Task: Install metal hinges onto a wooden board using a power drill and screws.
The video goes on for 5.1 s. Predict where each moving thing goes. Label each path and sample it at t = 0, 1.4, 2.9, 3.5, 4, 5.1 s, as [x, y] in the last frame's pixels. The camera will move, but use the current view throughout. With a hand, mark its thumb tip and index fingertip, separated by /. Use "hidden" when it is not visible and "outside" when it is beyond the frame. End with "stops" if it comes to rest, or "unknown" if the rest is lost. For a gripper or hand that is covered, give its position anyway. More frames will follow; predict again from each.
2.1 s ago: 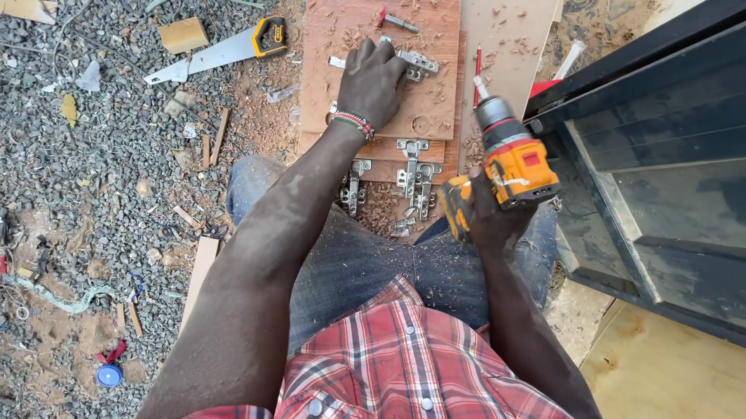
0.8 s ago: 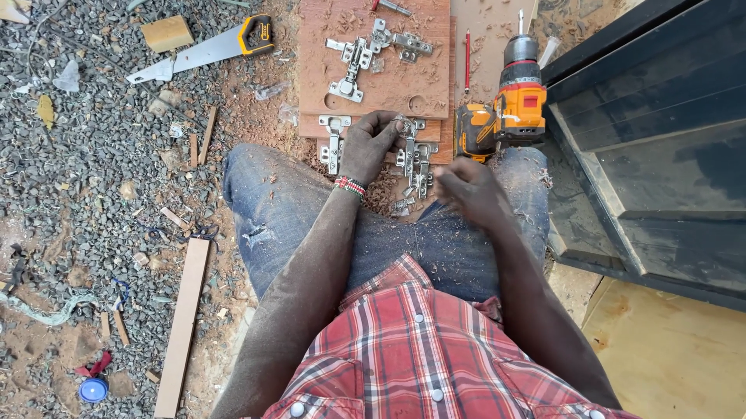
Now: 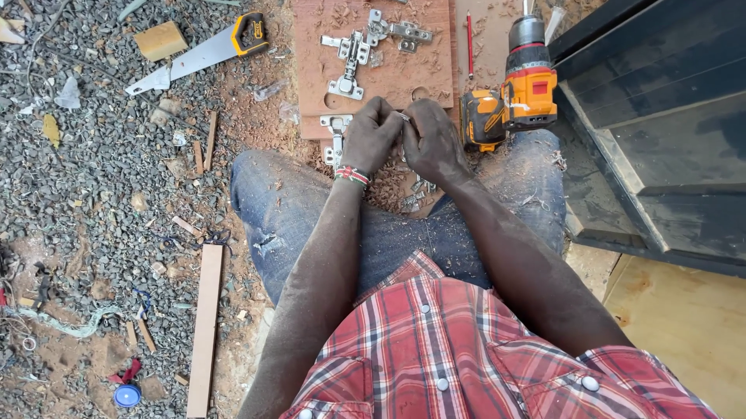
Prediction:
small clear plastic screw packet: [402, 116] [424, 137] [440, 146] [429, 151] [429, 152] [428, 160]
left hand: [397, 114]/[393, 121] [418, 134]/[415, 142] [434, 137]/[422, 145] [419, 153]/[422, 157] [412, 149]/[419, 155] [411, 157]/[420, 162]
right hand: [407, 123]/[409, 117] [427, 144]/[424, 145] [438, 155]/[438, 152] [431, 158]/[429, 153] [437, 162]/[435, 156] [444, 158]/[440, 156]

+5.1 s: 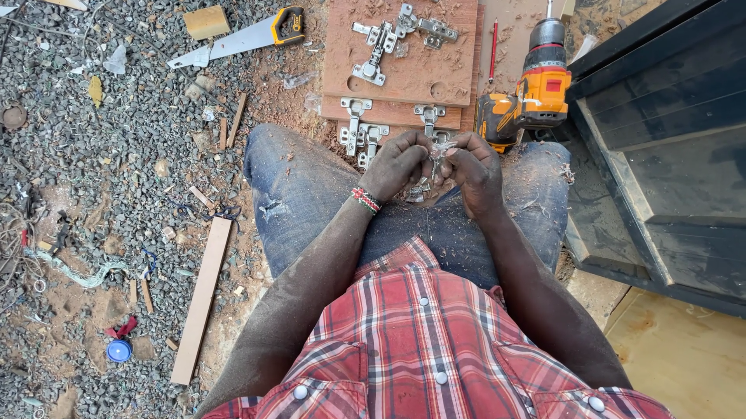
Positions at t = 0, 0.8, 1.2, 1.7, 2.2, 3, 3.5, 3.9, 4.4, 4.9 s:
small clear plastic screw packet: [439, 151] [435, 141] hidden hidden hidden [433, 149] [421, 146] [391, 183] stops
bunch of small screws: hidden hidden hidden hidden hidden hidden [437, 171] [446, 158] [413, 137] [418, 133]
left hand: [423, 146]/[431, 153] [428, 139]/[427, 150] [431, 143]/[417, 159] [434, 153]/[431, 151] [431, 146]/[425, 158] [426, 140]/[418, 152] [413, 129]/[403, 146] [408, 135]/[391, 142] [402, 116]/[423, 114] [417, 116]/[432, 107]
right hand: [455, 151]/[451, 149] [434, 151]/[435, 137] [430, 149]/[428, 141] [434, 155]/[429, 153] [432, 154]/[427, 156] [430, 163]/[424, 156] [432, 149]/[429, 158] [457, 133]/[442, 134] [455, 138]/[436, 124] [502, 145]/[536, 133]

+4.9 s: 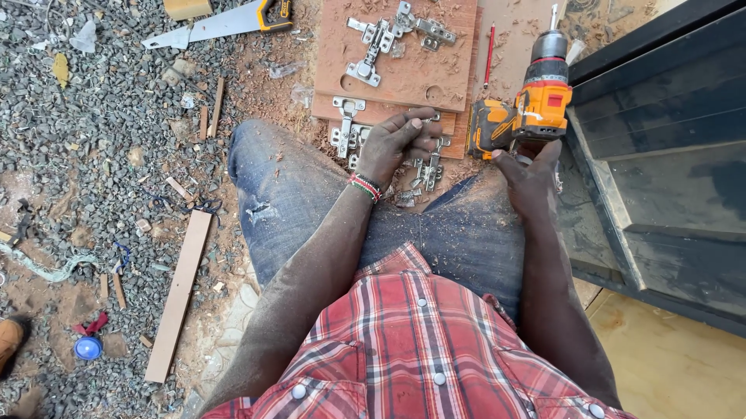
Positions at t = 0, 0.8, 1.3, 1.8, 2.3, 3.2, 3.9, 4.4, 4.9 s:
metal cabinet hinge: [372, 54] [372, 54] [370, 42] [339, 28] [273, 61] [273, 61] [273, 61] [273, 61] [270, 79]
metal cabinet hinge: [425, 27] [419, 18] [443, 23] [432, 100] [421, 93] [367, 82] stops
left hand: [413, 120]/[429, 111] [337, 65]/[344, 66] [376, 54]/[359, 59] [336, 31]/[337, 48] [373, 65]/[372, 76] [346, 60]/[352, 76] [248, 83]/[247, 92] [272, 77]/[263, 69] [282, 86]/[269, 93]
right hand: [497, 153]/[531, 142] [431, 35]/[435, 17] [452, 61]/[465, 56] [436, 118]/[441, 97] [426, 119]/[438, 90] [447, 53]/[451, 39] [390, 60]/[404, 41] unknown

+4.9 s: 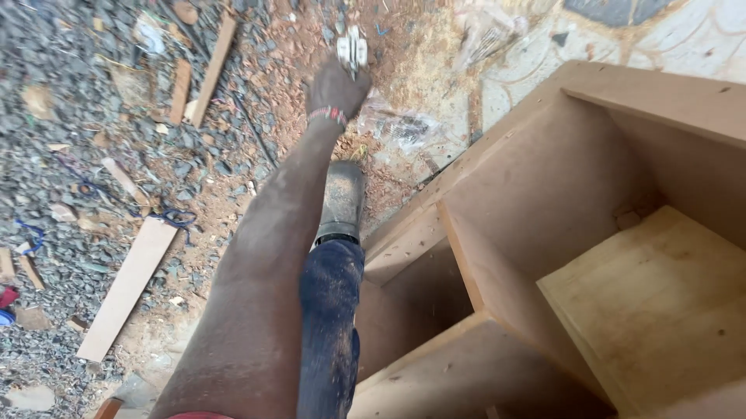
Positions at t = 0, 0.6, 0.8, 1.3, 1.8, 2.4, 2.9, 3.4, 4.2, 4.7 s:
long narrow wooden strip: [128, 289] [128, 289] [128, 289] [128, 289] [128, 289] [128, 289] [143, 294] [133, 319] outside outside
metal cabinet hinge: [352, 50] hidden outside outside outside hidden hidden hidden outside outside
right hand: [596, 366]/[648, 350] outside outside outside outside outside unknown

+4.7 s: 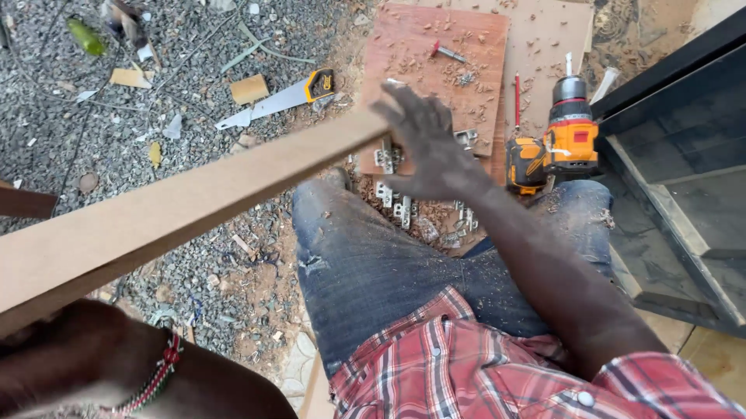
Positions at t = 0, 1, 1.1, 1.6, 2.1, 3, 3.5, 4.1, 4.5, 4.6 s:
long narrow wooden strip: [186, 204] [376, 108] [383, 99] [392, 91] [398, 99] stops
metal cabinet hinge: [388, 151] [388, 151] [388, 151] [388, 151] [396, 149] [422, 159] [403, 149] [357, 157] [352, 149] [353, 150]
metal cabinet hinge: [466, 142] [466, 142] [466, 142] [466, 142] [466, 142] [450, 175] [452, 240] stops
left hand: [12, 339]/[6, 304] [240, 103]/[263, 105] [248, 89]/[275, 99] [333, 96]/[335, 116] [387, 136]/[358, 137] [411, 168]/[380, 163] [390, 155]/[370, 158] [361, 149]/[361, 152] [353, 162]/[367, 156] [357, 165]/[371, 158]
right hand: [388, 175]/[385, 103] [426, 141]/[442, 95] [429, 133]/[448, 84] [451, 152]/[462, 111] [506, 196]/[514, 188] [478, 195]/[461, 187] [497, 247]/[491, 242] [479, 198]/[500, 161] [481, 147]/[534, 115] [477, 146]/[528, 114]

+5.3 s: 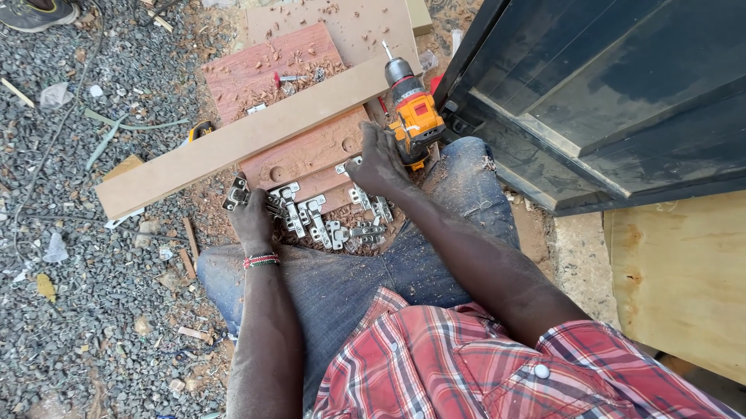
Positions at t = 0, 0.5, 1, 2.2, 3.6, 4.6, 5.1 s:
orange cordless drill: [417, 116] [417, 116] [406, 100] [361, 123] [303, 144] [285, 135] [421, 80]
metal cabinet hinge: [238, 193] [249, 195] [240, 207] [245, 210] stops
left hand: [253, 200]/[265, 194] [264, 199]/[271, 190] [263, 199]/[270, 189] [265, 195]/[272, 186] [270, 189]/[275, 181] [267, 192]/[272, 186] [267, 195]/[274, 187]
right hand: [350, 165]/[366, 123] [415, 167]/[427, 166] [385, 131]/[391, 115] [374, 148]/[385, 127] [326, 164]/[334, 139] [310, 157]/[309, 112] [403, 109]/[418, 84]

